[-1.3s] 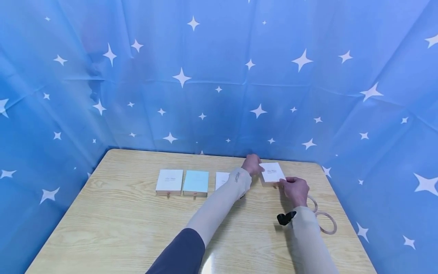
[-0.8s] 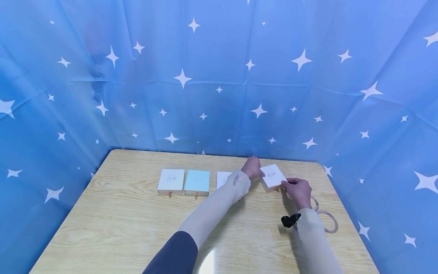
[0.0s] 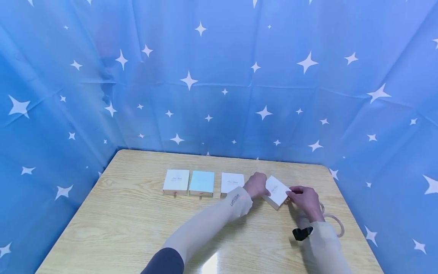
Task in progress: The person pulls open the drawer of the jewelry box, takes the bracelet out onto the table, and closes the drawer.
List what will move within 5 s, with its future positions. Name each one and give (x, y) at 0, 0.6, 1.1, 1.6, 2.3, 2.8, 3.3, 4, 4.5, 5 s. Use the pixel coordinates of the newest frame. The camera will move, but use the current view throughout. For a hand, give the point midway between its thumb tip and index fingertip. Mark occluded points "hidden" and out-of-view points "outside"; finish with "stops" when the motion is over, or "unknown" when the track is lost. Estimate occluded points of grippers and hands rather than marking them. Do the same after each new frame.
white jewelry box with drawer: (276, 191) (272, 202) (264, 210) (252, 215) (230, 218) (220, 220) stops
left hand: (273, 192) (269, 204) (261, 213) (249, 216) (228, 220) (219, 224) (218, 221) (230, 220) stops
right hand: (294, 191) (290, 199) (282, 205) (269, 207) (247, 209) (235, 209) (236, 208) (240, 225) (239, 224) (238, 222)

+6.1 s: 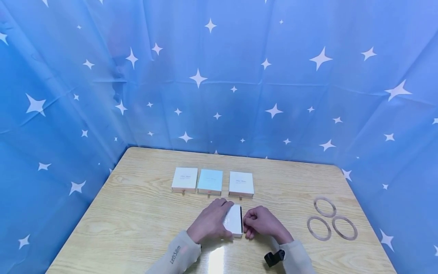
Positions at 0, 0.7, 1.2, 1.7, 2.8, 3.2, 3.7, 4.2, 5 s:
right hand: (249, 224) (254, 225) (258, 225) (262, 226) (270, 226) (271, 227) (273, 225) (271, 214) (253, 221)

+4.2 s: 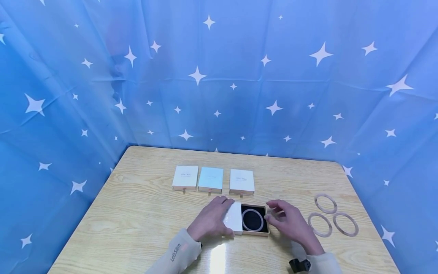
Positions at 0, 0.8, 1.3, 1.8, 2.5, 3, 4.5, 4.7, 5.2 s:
pale pink bangle bracelet: (253, 220) (253, 220) (250, 219) (250, 219) (251, 217) (259, 211) (300, 200) stops
right hand: (272, 211) (254, 219) (250, 218) (249, 218) (251, 217) (259, 210) (300, 197) stops

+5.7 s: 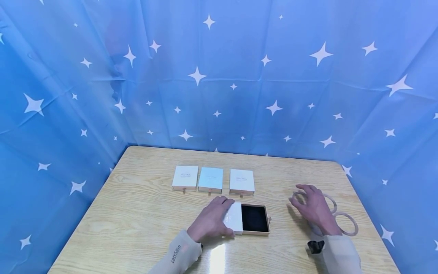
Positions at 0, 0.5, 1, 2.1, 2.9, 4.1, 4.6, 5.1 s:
white jewelry box with drawer: (238, 219) (238, 219) (238, 219) (238, 219) (237, 218) (232, 218) stops
left hand: (240, 218) (240, 218) (240, 218) (240, 218) (240, 218) (240, 218) (240, 218) (237, 209)
right hand: (299, 193) (288, 195) (277, 213) (274, 221) (265, 220) (248, 219) (248, 219) (249, 207)

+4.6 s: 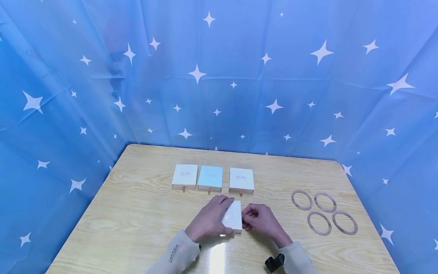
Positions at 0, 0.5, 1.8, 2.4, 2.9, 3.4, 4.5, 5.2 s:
white jewelry box with drawer: (231, 216) (229, 216) (229, 217) (237, 216) (252, 215) (270, 212) (281, 195) (277, 183)
left hand: (240, 216) (237, 208) (225, 225) (230, 218) (244, 211) (261, 206) (276, 189) (275, 175)
right hand: (247, 218) (248, 206) (245, 209) (256, 217) (270, 219) (287, 218) (295, 204) (290, 190)

